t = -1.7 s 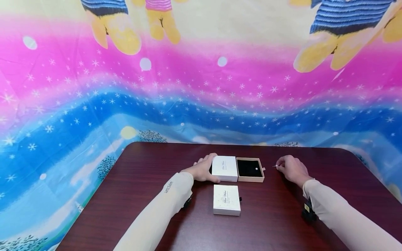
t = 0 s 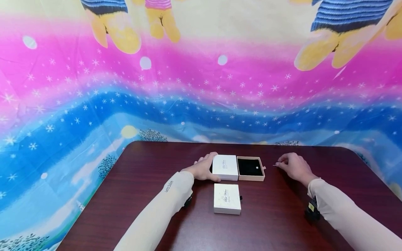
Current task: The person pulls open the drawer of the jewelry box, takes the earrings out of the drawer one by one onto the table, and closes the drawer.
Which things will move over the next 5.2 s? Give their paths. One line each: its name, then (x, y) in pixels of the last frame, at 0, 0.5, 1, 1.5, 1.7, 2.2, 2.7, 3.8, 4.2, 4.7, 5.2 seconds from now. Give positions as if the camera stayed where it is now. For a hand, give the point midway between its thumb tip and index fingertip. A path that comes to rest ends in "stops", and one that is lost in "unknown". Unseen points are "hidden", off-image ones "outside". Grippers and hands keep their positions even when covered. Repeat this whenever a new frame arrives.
right hand: (280, 164) (278, 161) (276, 160) (269, 161) (267, 163) (263, 167) (261, 169) stops

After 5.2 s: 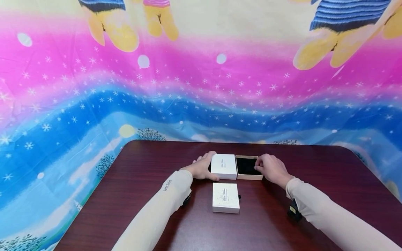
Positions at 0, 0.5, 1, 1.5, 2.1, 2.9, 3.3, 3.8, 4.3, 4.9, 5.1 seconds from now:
right hand: (258, 168) (258, 168) (259, 167) (260, 166) (263, 164) (267, 163) (270, 162) (273, 162) (275, 163) (276, 166) (277, 167)

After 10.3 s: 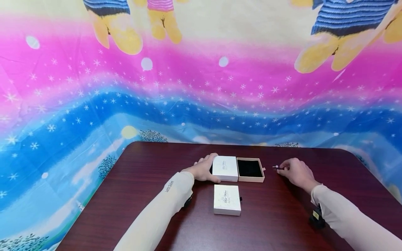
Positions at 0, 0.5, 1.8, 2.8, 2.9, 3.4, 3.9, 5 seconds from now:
right hand: (281, 171) (280, 167) (268, 168) (267, 169) stops

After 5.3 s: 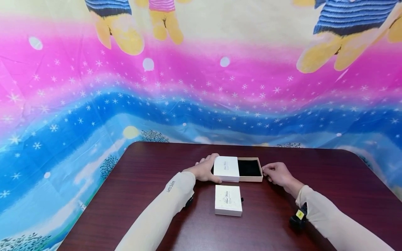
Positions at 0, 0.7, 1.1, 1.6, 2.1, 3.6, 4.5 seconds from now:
right hand: (266, 170) (264, 171) (263, 171) (262, 172) (261, 172) (257, 172) (255, 171)

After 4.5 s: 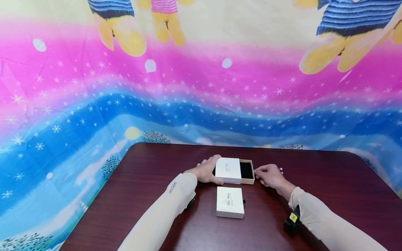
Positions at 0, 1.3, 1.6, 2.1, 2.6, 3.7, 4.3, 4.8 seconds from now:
right hand: (257, 173) (256, 173) (255, 173) (254, 173) (252, 173) (250, 173) stops

